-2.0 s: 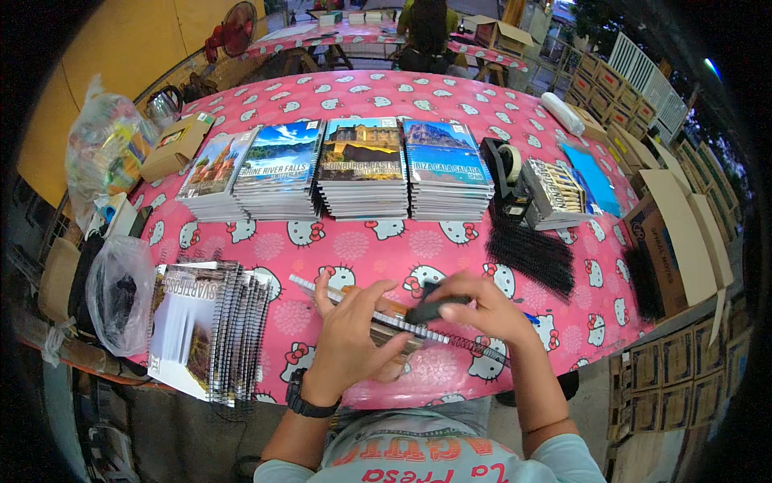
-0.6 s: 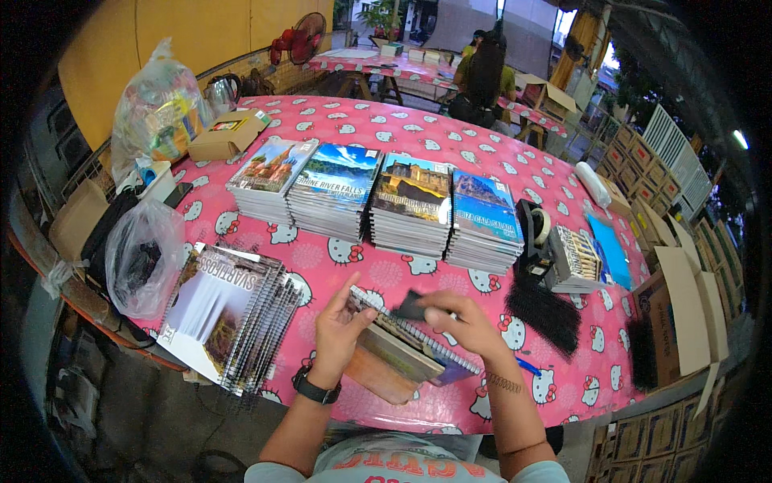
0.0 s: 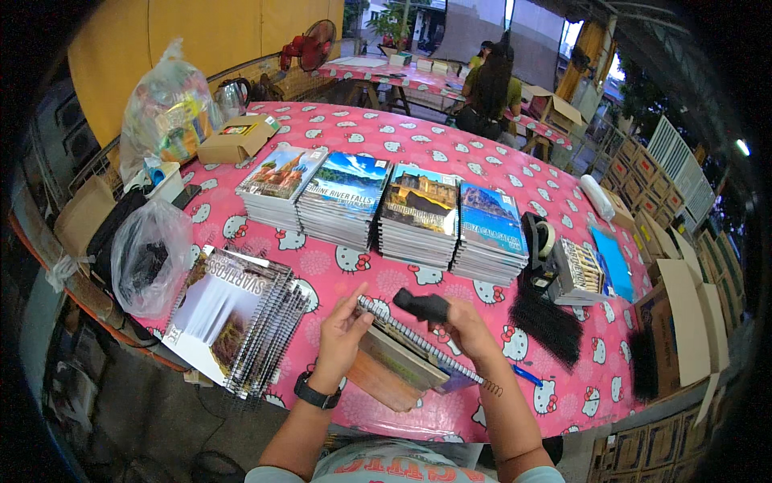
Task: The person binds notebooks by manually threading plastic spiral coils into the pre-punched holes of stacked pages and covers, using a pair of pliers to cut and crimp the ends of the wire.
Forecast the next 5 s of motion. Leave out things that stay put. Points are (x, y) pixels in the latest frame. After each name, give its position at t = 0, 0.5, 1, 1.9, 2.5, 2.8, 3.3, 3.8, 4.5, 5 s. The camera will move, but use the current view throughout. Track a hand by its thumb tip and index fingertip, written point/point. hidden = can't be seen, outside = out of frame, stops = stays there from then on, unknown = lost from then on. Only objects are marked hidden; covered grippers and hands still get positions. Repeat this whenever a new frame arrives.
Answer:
Parthenon notebook: (422, 350) (436, 354) (437, 363) (206, 304) (223, 302) stops
Parthenon notebook: (583, 267) (583, 267) (583, 267) (583, 267) (586, 267) (585, 268) (485, 318) (446, 355) (424, 345) (394, 346)
black rubber pad: (422, 305) (446, 325) stops
black spiral coil: (432, 348) (435, 345) (450, 359) (242, 323) (253, 317) stops
wooden binding stand: (393, 368) (393, 368) (393, 368) (393, 368) (393, 368) (393, 368) (393, 368) (393, 368) (393, 368) (370, 367)
left hand: (372, 316)/(363, 285) (422, 342)/(424, 323) (451, 365)/(447, 353) (151, 326)/(142, 313) (141, 319)/(130, 307) (155, 328)/(133, 307) (416, 359)/(419, 329) (357, 345)/(363, 334) (326, 346)/(297, 298) (334, 295)/(340, 287)
right hand: (425, 318)/(415, 306) (461, 360)/(470, 331) (458, 371)/(472, 355) (543, 323)/(547, 301) (579, 295)/(584, 277) (573, 292)/(577, 286) (438, 413)/(440, 384) (470, 373)/(468, 362) (440, 386)/(464, 328) (528, 341)/(532, 334)

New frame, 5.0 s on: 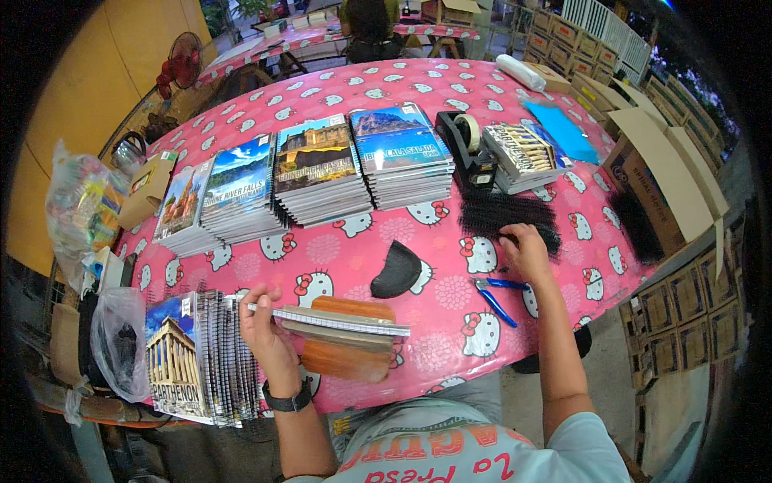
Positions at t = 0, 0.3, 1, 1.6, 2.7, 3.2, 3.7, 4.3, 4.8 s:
black rubber pad: (397, 270) (397, 270) (397, 270) (397, 270) (397, 270) (388, 273) (422, 316) (388, 287) (380, 281)
black spiral coil: hidden (498, 248) (435, 318) (431, 334) (453, 337) (444, 338) (411, 335) (400, 328) (406, 319)
wooden binding stand: (345, 339) (345, 340) (331, 338) (324, 337) (323, 337) (315, 335) (325, 346) (345, 347) (322, 358)
left hand: (259, 298)/(263, 286) (254, 307)/(239, 283) (421, 330)/(404, 294) (395, 338)/(397, 322) (405, 338)/(400, 330) (403, 336)/(395, 322) (386, 337)/(369, 312) (370, 333)/(333, 288) (312, 314)/(254, 282)
right hand: (493, 247)/(495, 238) (488, 255)/(495, 248) (440, 327)/(426, 312) (430, 335)/(421, 325) (463, 285)/(463, 259) (397, 301)/(382, 263) (437, 319)/(407, 301) (410, 304)/(393, 291) (383, 293)/(372, 284)

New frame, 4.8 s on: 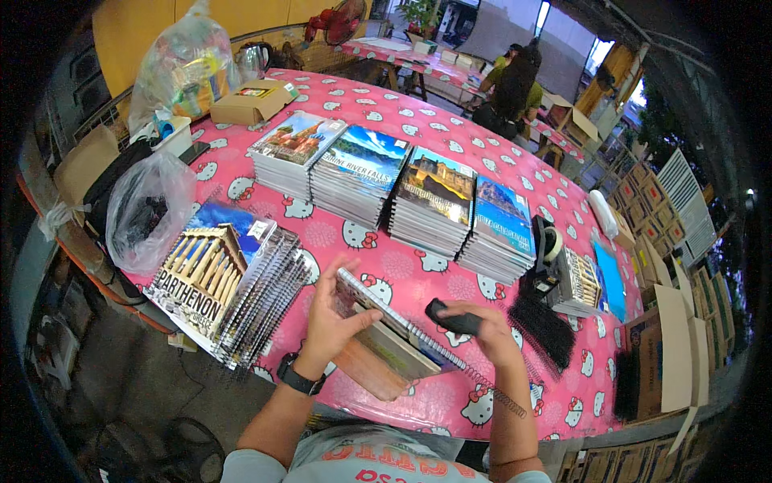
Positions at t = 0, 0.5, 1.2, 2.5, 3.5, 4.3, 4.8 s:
Parthenon notebook: (398, 326) (392, 330) (407, 334) (436, 363) (195, 321) (197, 255) (229, 274)
black rubber pad: (452, 319) (437, 319) (430, 306) stops
black spiral coil: (452, 359) (445, 354) (438, 349) (456, 360) hidden (234, 278) (264, 298)
left hand: (379, 312)/(342, 253) (354, 296)/(345, 261) (363, 297)/(358, 268) (440, 360)/(445, 348) (189, 283)/(162, 265) (134, 251)/(151, 236) (150, 280)/(171, 269)
right hand: (452, 329)/(438, 317) (447, 328)/(420, 315) (439, 317)/(415, 300) (443, 366)/(463, 350) (187, 276)/(192, 256) (272, 192)/(276, 198) (301, 221)/(290, 229)

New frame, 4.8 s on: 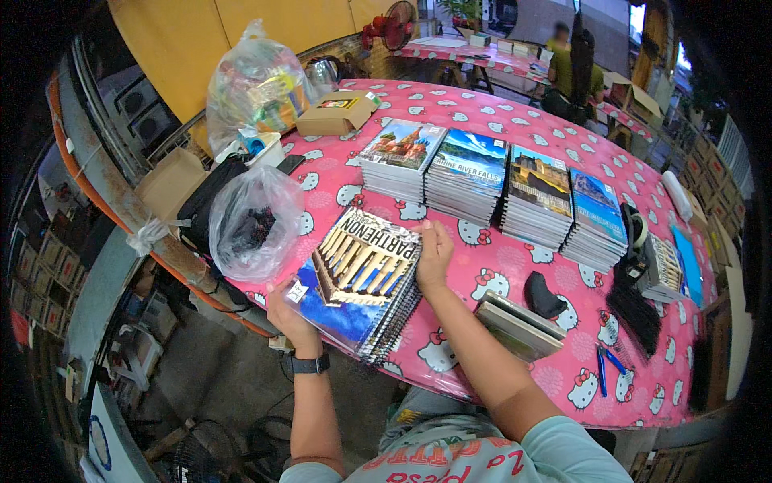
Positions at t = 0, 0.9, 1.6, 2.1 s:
left hand: (268, 286)/(289, 274) (273, 306)/(294, 277) (296, 291)/(295, 277) (280, 279)/(297, 272)
right hand: (426, 221)/(414, 229) (435, 226)/(416, 238) (439, 224)/(422, 235) (432, 246)/(435, 240)

